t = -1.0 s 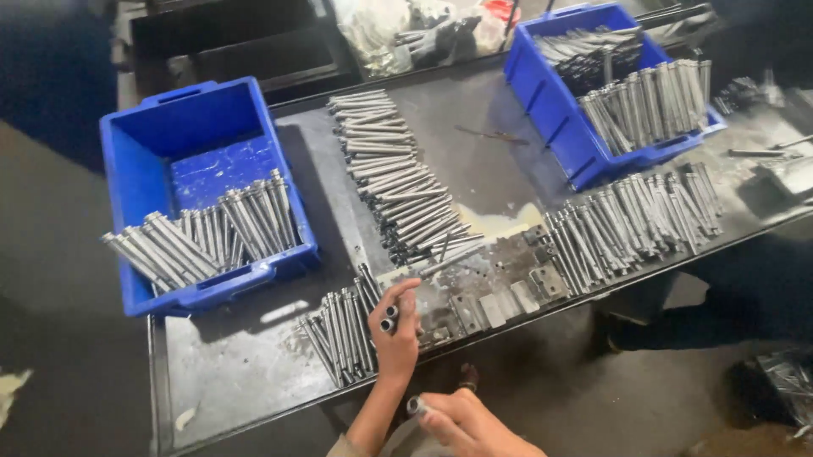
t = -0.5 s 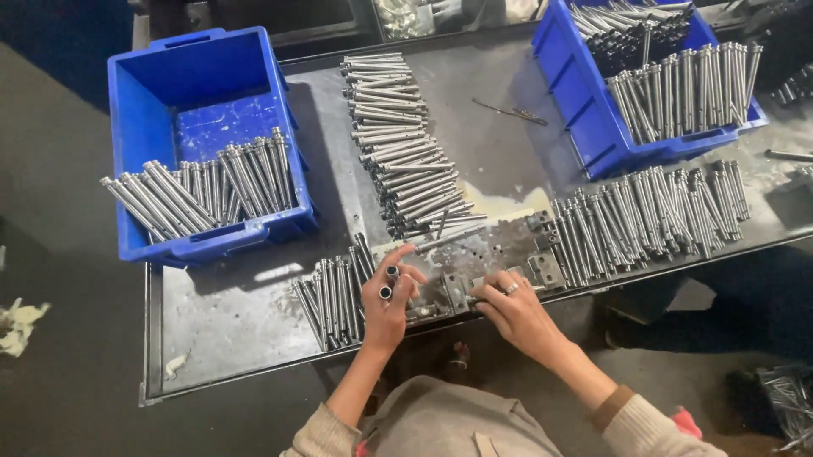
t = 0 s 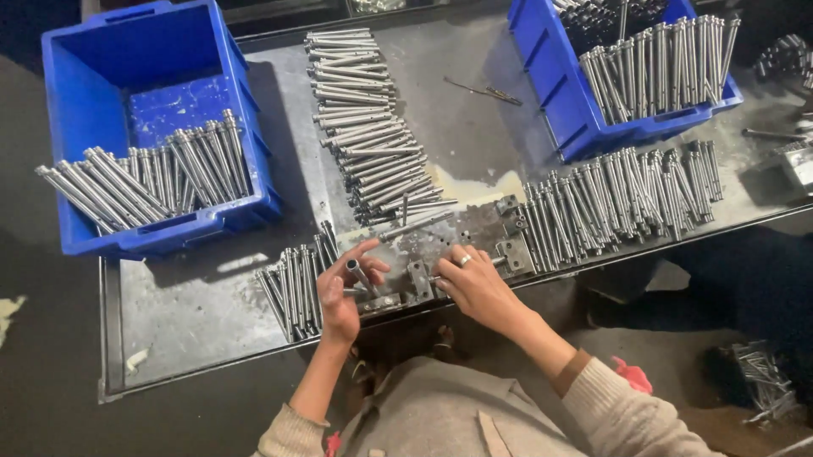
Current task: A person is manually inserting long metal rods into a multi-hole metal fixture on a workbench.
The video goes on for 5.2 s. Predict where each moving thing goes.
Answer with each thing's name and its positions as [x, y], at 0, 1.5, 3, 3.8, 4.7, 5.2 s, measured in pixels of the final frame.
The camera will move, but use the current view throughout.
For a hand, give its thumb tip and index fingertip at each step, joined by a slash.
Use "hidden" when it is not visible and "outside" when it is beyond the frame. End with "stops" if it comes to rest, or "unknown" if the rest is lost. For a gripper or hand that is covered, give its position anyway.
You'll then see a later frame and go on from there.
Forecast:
long steel rod: [360, 275] [387, 356] [558, 215] hidden hidden hidden
long steel rod: hidden hidden hidden [386, 355] [456, 276] [474, 319]
left hand: [336, 277]/[375, 241] [325, 265]/[380, 256] [332, 270]/[381, 262] [327, 272]/[379, 260] [332, 253]/[377, 257] [338, 255]/[369, 254]
right hand: [438, 282]/[445, 280] [381, 317]/[374, 342] [535, 213]/[569, 175] [380, 323]/[378, 351] [453, 279]/[446, 267] [446, 329]/[444, 325]

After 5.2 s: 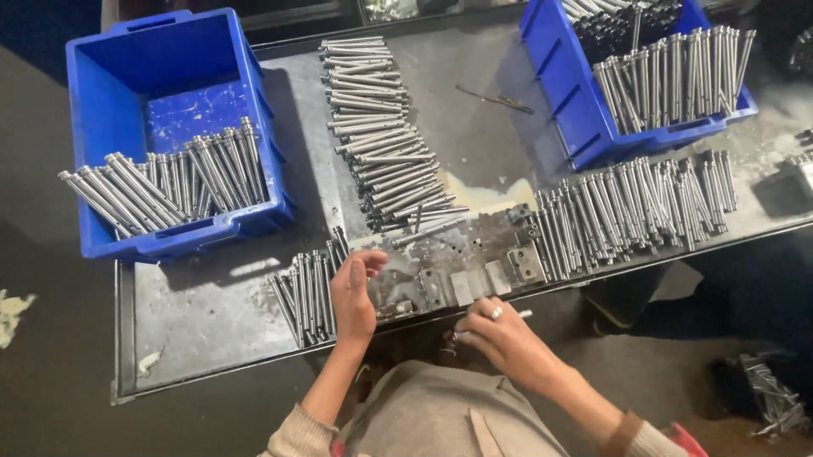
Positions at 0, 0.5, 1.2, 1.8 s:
left hand: [358, 261]/[387, 260] [314, 256]/[322, 243] [260, 163]/[176, 140] [229, 159]/[185, 161]
right hand: [462, 336]/[460, 333] [580, 213]/[625, 176] [520, 258]/[531, 231] [500, 270]/[495, 259]

